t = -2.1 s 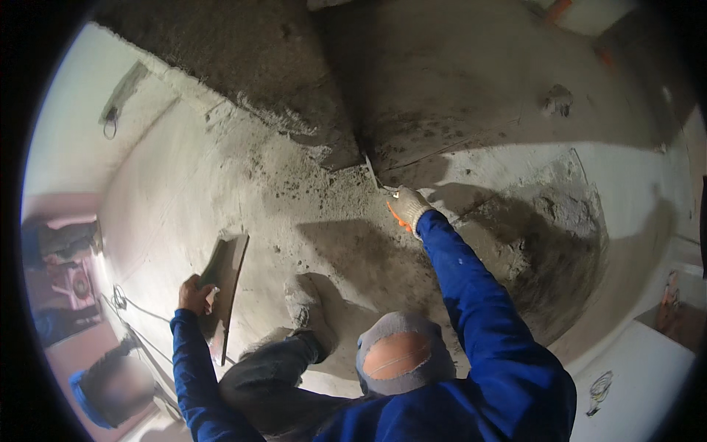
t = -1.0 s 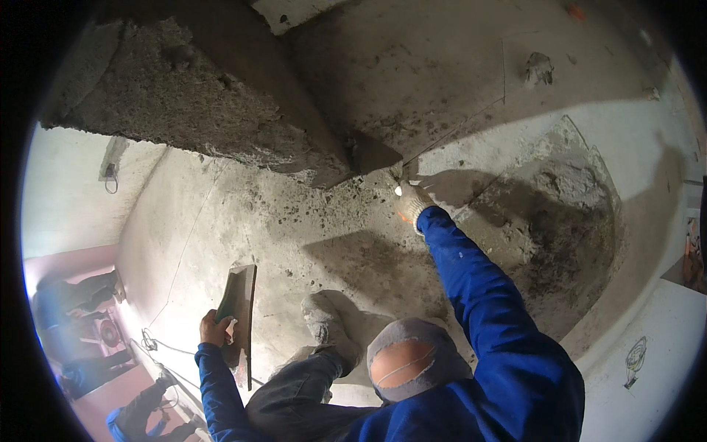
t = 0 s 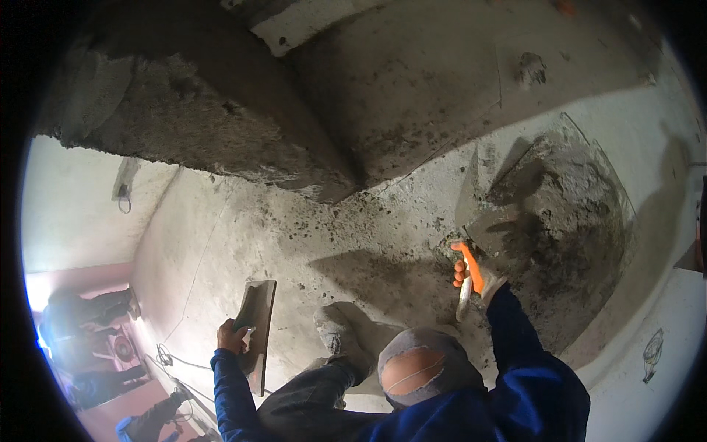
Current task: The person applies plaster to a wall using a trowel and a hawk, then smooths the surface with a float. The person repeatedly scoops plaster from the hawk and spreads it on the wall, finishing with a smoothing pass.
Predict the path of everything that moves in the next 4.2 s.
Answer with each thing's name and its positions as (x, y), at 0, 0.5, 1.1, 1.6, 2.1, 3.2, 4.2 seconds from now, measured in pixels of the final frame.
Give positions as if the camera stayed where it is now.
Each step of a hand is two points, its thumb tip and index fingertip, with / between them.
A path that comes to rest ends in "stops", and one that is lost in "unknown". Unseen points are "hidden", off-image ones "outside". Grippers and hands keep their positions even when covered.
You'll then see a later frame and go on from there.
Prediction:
pointed metal trowel with white handle: (464, 229) (370, 189) (366, 180) (365, 172) (366, 178) (369, 186) (414, 208)
rectangular plastering float with dark handle: (255, 330) (257, 322) (257, 332) (256, 327) (256, 331) (252, 336) (248, 318)
right hand: (463, 244)/(455, 249) (382, 195)/(391, 205) (370, 181)/(385, 201) (370, 172)/(382, 188) (371, 177)/(386, 195) (380, 186)/(393, 202) (416, 215)/(427, 231)

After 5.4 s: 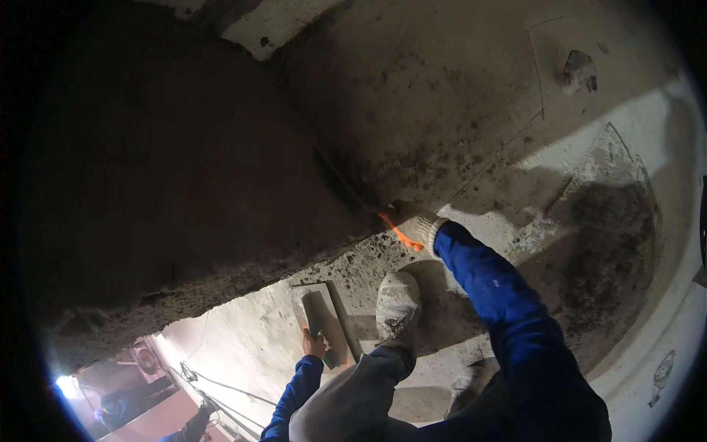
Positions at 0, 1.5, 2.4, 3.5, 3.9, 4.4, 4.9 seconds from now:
pointed metal trowel with white handle: (367, 207) (346, 177) (362, 146) (386, 185) (378, 181) (465, 218) (536, 298)
left hand: (319, 335)/(313, 331) (323, 336)/(317, 332) (321, 338)/(316, 333) (322, 332)/(315, 328) (321, 330)/(313, 327) (321, 328)/(311, 320) (322, 324)/(317, 317)
right hand: (380, 220)/(384, 232) (356, 180)/(362, 195) (378, 158)/(381, 153) (410, 219)/(414, 201) (386, 193)/(392, 179) (494, 251)/(494, 250) (551, 328)/(555, 323)

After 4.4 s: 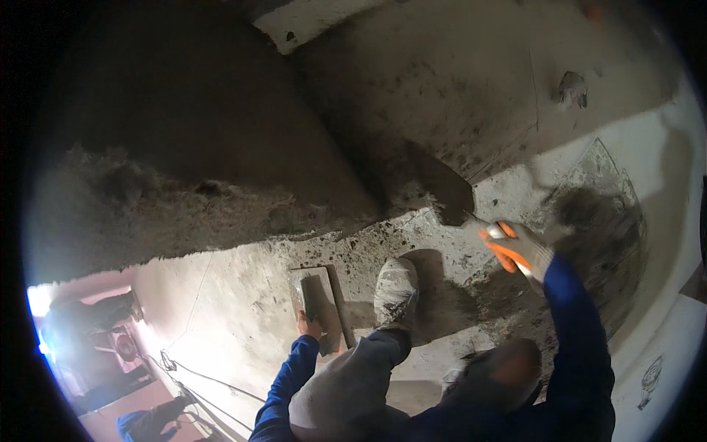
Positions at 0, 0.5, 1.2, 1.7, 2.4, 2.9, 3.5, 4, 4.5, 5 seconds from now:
pointed metal trowel with white handle: (464, 210) (527, 291) (525, 238) (468, 252) (424, 284) (340, 292) (281, 187) (271, 129) (267, 137) (263, 136)
rectangular plastering float with dark handle: (316, 309) (323, 306) (263, 365) (262, 339) (249, 336) (246, 318) (248, 249) (240, 248) stops
left hand: (313, 319)/(303, 311) (315, 314)/(310, 307) (266, 375)/(255, 374) (262, 348)/(254, 346) (249, 345)/(242, 343) (244, 328)/(233, 323) (243, 251)/(242, 247) stops
right hand: (489, 240)/(489, 241) (541, 319)/(544, 315) (560, 245)/(557, 224) (512, 255)/(506, 238) (467, 304)/(471, 277) (347, 319)/(355, 310) (280, 208)/(290, 211) (268, 138)/(280, 143) (266, 144)/(273, 150) (265, 146)/(269, 152)

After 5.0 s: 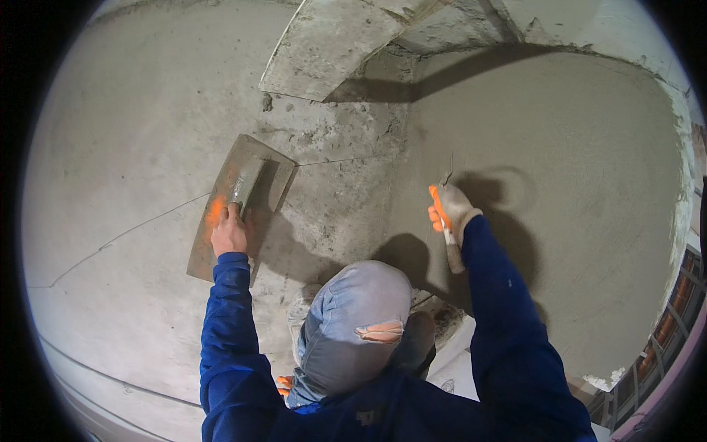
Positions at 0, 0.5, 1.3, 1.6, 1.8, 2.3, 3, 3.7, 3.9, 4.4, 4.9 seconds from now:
pointed metal trowel with white handle: (442, 186) (444, 201) (436, 217) (439, 192) (437, 219) (434, 233) (438, 220) (432, 252) (450, 193) (443, 169) (439, 182)
right hand: (433, 190)/(434, 202) (435, 207)/(433, 216) (425, 222)/(429, 232) (429, 200)/(432, 211) (428, 222)/(433, 236) (425, 236)/(426, 248) (425, 228)/(427, 243) (427, 260)/(430, 273) (439, 194)/(439, 210) (433, 168)/(434, 184) (427, 184)/(430, 197)

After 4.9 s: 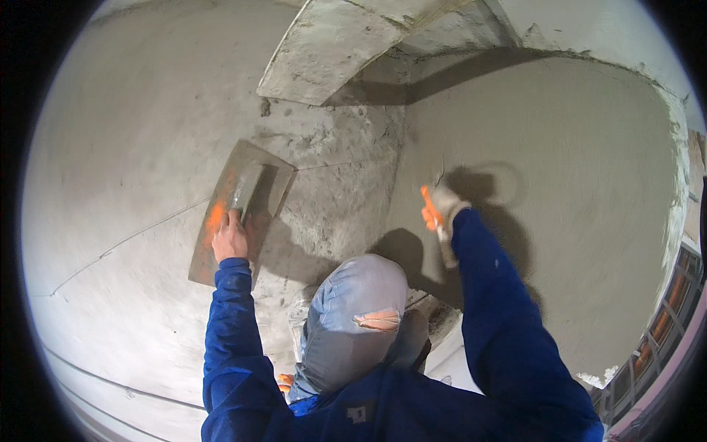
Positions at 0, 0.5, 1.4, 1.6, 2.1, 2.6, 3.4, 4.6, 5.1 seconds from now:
pointed metal trowel with white handle: (435, 186) (425, 210) (379, 238) (383, 231) (382, 245) (407, 247) (419, 231) (426, 220) (419, 236)
rectangular plastering float with dark handle: (242, 213) (238, 215) (227, 212) (226, 213) (227, 213) (231, 216) stops
left hand: (247, 216)/(235, 214) (239, 216)/(226, 212) (227, 212)/(210, 206) (225, 212)/(207, 206) (226, 212)/(209, 205) (232, 215)/(216, 211) (237, 214)/(224, 215) stops
right hand: (424, 188)/(427, 201) (415, 219)/(413, 226) (363, 260)/(365, 261) (367, 245)/(370, 247) (366, 269)/(368, 268) (399, 266)/(407, 263) (409, 248)/(405, 257) (413, 235)/(408, 247) (412, 248)/(409, 258)

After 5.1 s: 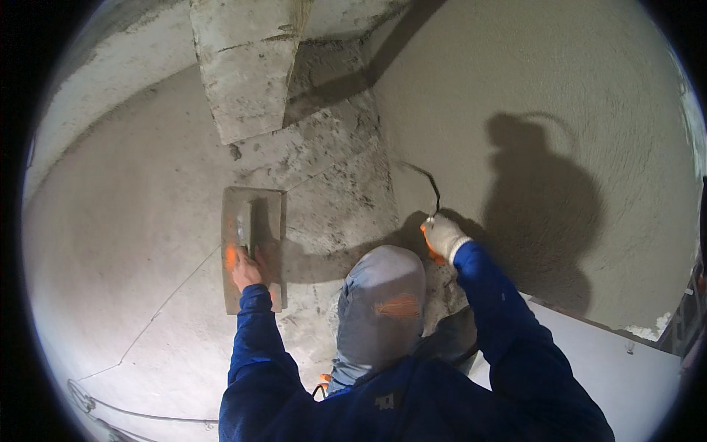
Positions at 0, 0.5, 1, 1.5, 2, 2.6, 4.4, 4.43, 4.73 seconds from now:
pointed metal trowel with white handle: (428, 210) (431, 221) (430, 215) (433, 228) (434, 234) (430, 276) (513, 256) stops
rectangular plastering float with dark handle: (253, 249) (253, 249) (254, 248) (256, 247) (254, 248) (249, 248) (367, 417) (366, 418) (358, 423)
left hand: (255, 248)/(244, 250) (255, 249)/(244, 251) (255, 248)/(244, 250) (254, 248)/(245, 250) (255, 247)/(245, 251) (248, 244)/(235, 243) (369, 424)/(356, 429) (368, 425)/(354, 429) (360, 431)/(346, 436)
right hand: (423, 225)/(425, 235) (428, 232)/(431, 240) (422, 225)/(424, 234) (427, 242)/(433, 242) (428, 247)/(432, 249) (433, 301)/(435, 293) (496, 269)/(493, 264) stops

